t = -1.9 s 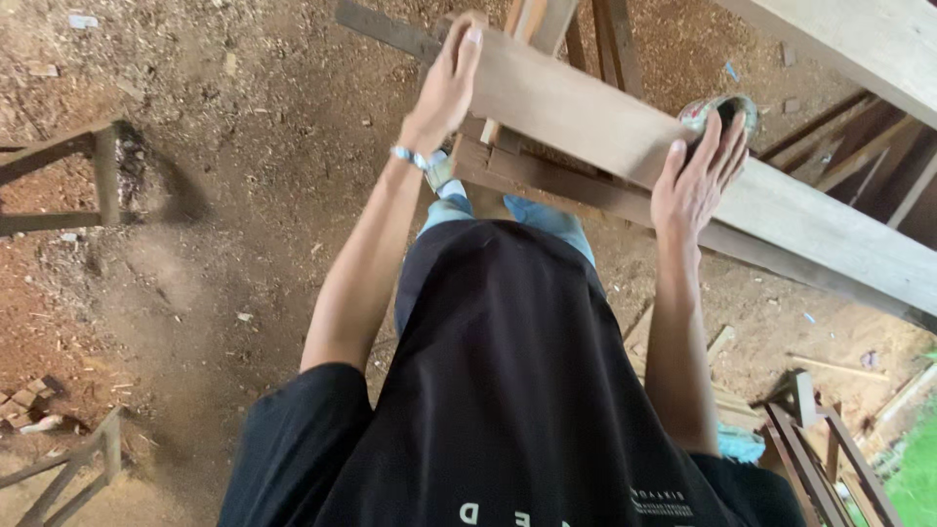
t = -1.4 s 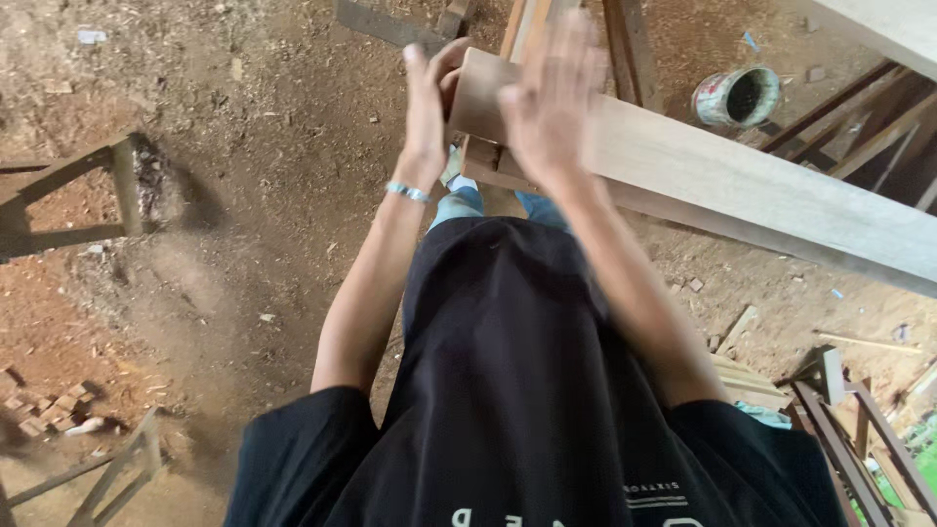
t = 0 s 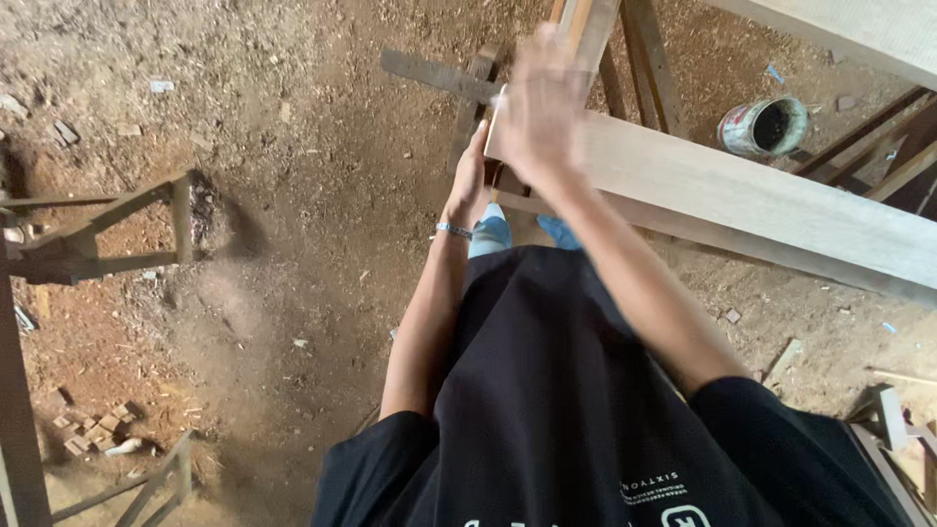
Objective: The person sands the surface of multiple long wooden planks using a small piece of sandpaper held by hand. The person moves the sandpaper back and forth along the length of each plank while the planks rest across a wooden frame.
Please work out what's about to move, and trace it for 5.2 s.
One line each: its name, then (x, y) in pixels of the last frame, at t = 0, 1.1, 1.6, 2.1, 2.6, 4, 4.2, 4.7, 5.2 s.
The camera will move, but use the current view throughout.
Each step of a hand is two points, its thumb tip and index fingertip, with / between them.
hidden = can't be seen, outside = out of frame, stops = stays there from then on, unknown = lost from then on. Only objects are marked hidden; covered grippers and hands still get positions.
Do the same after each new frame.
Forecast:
small dark sandpaper piece: hidden (530, 121) (590, 141) (641, 168) (655, 163) hidden hidden hidden hidden
long pale wooden plank: (739, 196) (760, 202) (761, 201) (795, 211) (823, 216) (896, 244) (898, 250) (887, 240) (851, 234)
left hand: (482, 126)/(512, 121) (443, 70)/(483, 66) (517, 66)/(528, 66) (537, 78)/(539, 90) (617, 73)/(616, 58) (606, 65)/(586, 57) (598, 63)/(578, 60) (592, 61)/(573, 64) (597, 59)/(580, 61)
right hand: (508, 98)/(527, 42) (486, 145)/(491, 91) (578, 156)/(585, 103) (596, 176)/(629, 126) (610, 169)/(648, 119) (726, 166)/(765, 118) (760, 212)/(789, 166) (771, 209)/(809, 168) (741, 192)/(781, 161)

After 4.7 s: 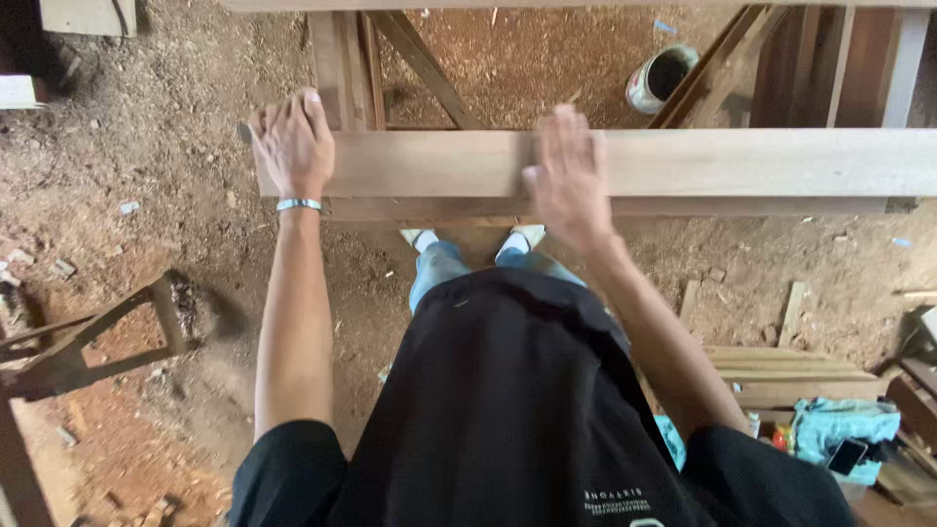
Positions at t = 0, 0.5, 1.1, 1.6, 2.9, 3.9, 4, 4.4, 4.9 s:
small dark sandpaper piece: hidden hidden (534, 118) (450, 102) hidden hidden hidden hidden hidden
long pale wooden plank: (622, 162) (596, 169) (567, 152) (557, 128) (514, 137) (544, 153) (530, 145) (505, 153) (539, 147)
left hand: (311, 95)/(318, 100) (311, 92)/(321, 96) (309, 115)/(306, 99) (284, 108)/(316, 110) (270, 116)/(299, 120) (279, 159)/(312, 152) (274, 167)/(305, 161) (290, 159)/(318, 150) (296, 157)/(322, 149)
right hand: (534, 166)/(552, 117) (506, 159)/(532, 119) (508, 121)/(546, 81) (422, 113)/(443, 63) (314, 183)/(300, 135) (306, 182)/(297, 134) (326, 147)/(321, 95) (310, 161)/(285, 116) (318, 136)/(313, 81)

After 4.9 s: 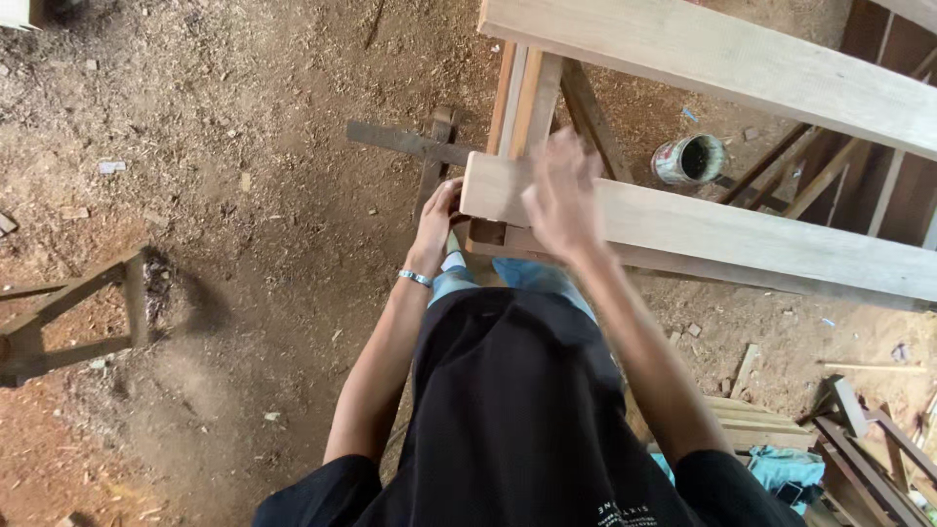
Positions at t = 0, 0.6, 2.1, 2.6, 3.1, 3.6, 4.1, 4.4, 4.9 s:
small dark sandpaper piece: hidden hidden (741, 206) (738, 206) (735, 206) (714, 210) hidden hidden hidden
long pale wooden plank: (725, 234) (732, 233) (784, 234) (774, 235) (759, 239) (767, 233) (769, 231) (770, 231) (779, 233)
left hand: (449, 185)/(468, 181) (474, 165)/(474, 158) (582, 141)/(576, 138) (597, 140)/(591, 141) (591, 144)/(586, 143) (609, 155)/(606, 153) (623, 166)/(619, 163) (626, 166)/(621, 160) (634, 159)/(623, 159)
right hand: (527, 183)/(546, 134) (574, 166)/(602, 124) (710, 196)/(746, 164) (693, 198)/(725, 159) (690, 208)/(723, 170) (678, 202)/(709, 168) (681, 212)/(711, 182) (636, 193)/(669, 156) (647, 203)/(679, 163)

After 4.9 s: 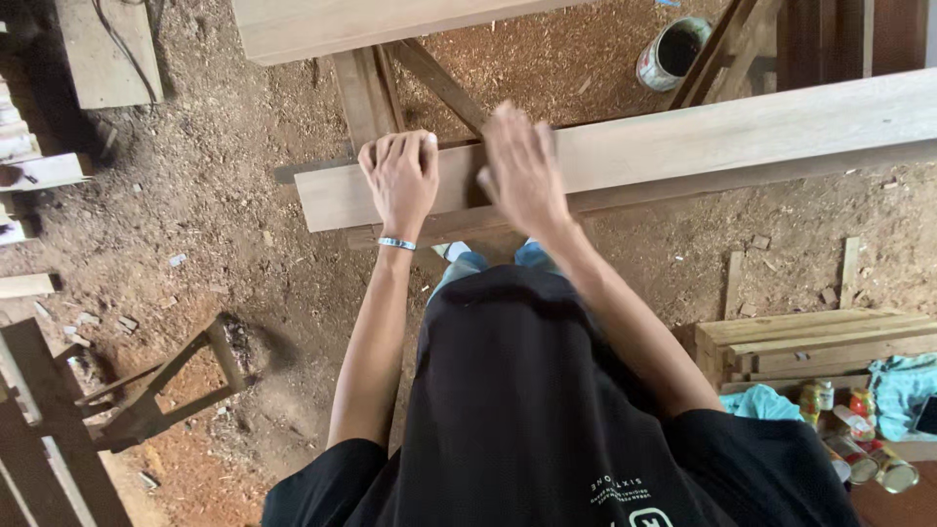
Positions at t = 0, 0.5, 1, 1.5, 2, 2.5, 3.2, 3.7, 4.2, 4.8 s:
small dark sandpaper piece: hidden hidden hidden (702, 115) (673, 140) (651, 142) (767, 81) hidden hidden (820, 116)
long pale wooden plank: (644, 149) (675, 141) (735, 145) (681, 146) (661, 143) (694, 136) (720, 138) (711, 135) (700, 137) (690, 137)
left hand: (432, 138)/(428, 140) (430, 135)/(426, 137) (573, 181)/(549, 121) (593, 196)/(559, 121) (583, 191)/(550, 118) (580, 174)/(556, 122) (594, 95)/(568, 142) (616, 89)/(582, 127) (618, 94)/(586, 125) (621, 135)/(582, 126)
right hand: (483, 171)/(495, 118) (542, 140)/(563, 87) (633, 107)/(660, 55) (660, 116)/(710, 75) (636, 145)/(660, 99) (625, 169)/(640, 122) (729, 90)/(757, 40) (724, 122)/(751, 71) (701, 130)/(723, 85) (772, 115)/(824, 84)

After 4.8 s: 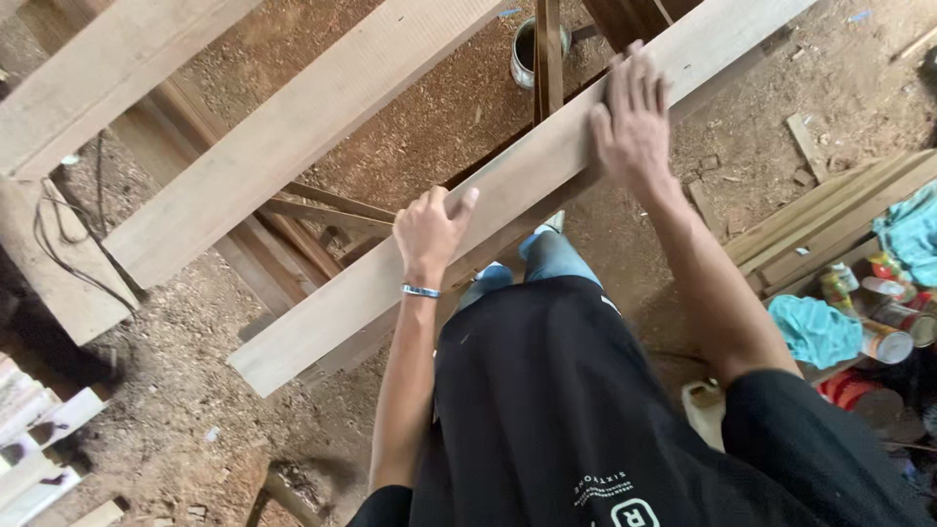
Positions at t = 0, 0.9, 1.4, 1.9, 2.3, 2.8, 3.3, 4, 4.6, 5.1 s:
long pale wooden plank: (534, 164) (534, 168) (544, 155) (542, 147) (551, 144) (549, 148) (549, 147) (556, 141) (558, 139) (551, 143)
left hand: (474, 196)/(444, 199) (477, 189)/(457, 171) (424, 146)/(441, 189) (423, 142)/(437, 182) (423, 147)/(438, 185) (424, 151)/(439, 183) (426, 156)/(437, 176) stops
right hand: (592, 110)/(621, 61) (533, 131)/(540, 77) (600, 50)/outside (691, 2)/outside (711, 16)/outside (734, 17)/outside (749, 6)/outside outside outside outside

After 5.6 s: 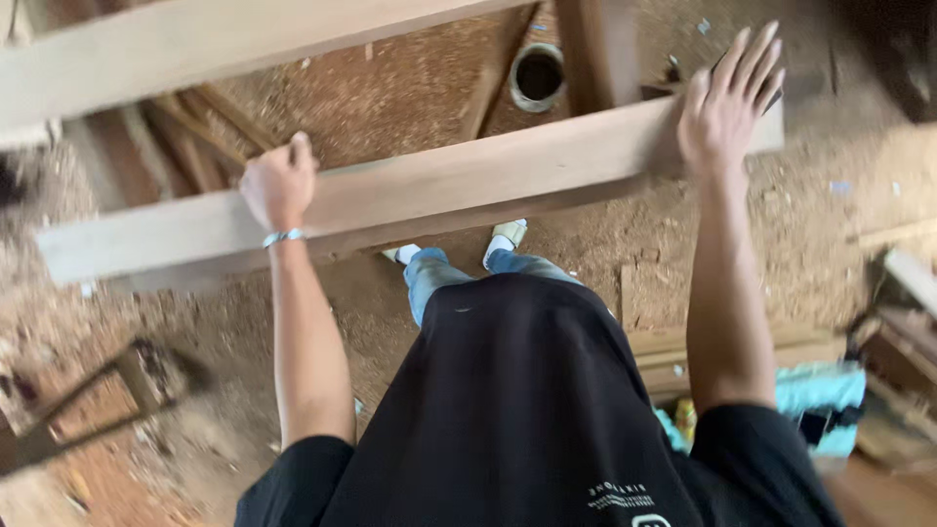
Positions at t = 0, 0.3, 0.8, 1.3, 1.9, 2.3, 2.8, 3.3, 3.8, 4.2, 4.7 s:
small dark sandpaper piece: hidden hidden hidden (426, 161) (430, 169) (436, 166) (417, 151) (430, 152) (405, 187) (437, 211) (457, 229)
long pale wooden plank: (432, 181) (372, 189) (344, 213) (361, 210) (387, 192) (386, 196) (373, 192) (377, 200) (371, 202) (398, 211) (414, 219)
left hand: (298, 132)/(307, 159) (339, 200)/(293, 162) (367, 241)/(312, 182) (355, 236)/(331, 185) (347, 178)/(325, 207) (335, 171)/(324, 191) (333, 165)/(317, 195) (336, 177)/(328, 193) (346, 175)/(330, 195) (351, 181)/(338, 199) (359, 187)/(350, 211)
right hand: (702, 72)/(745, 32) (611, 116)/(649, 70) (539, 115)/(569, 64) (394, 171)/(416, 140) (391, 181)/(425, 176) (409, 173)/(429, 168) (400, 178)/(408, 142) (407, 181)/(424, 149) (365, 202)/(401, 156) (402, 238)/(429, 185) (422, 264)/(443, 198)

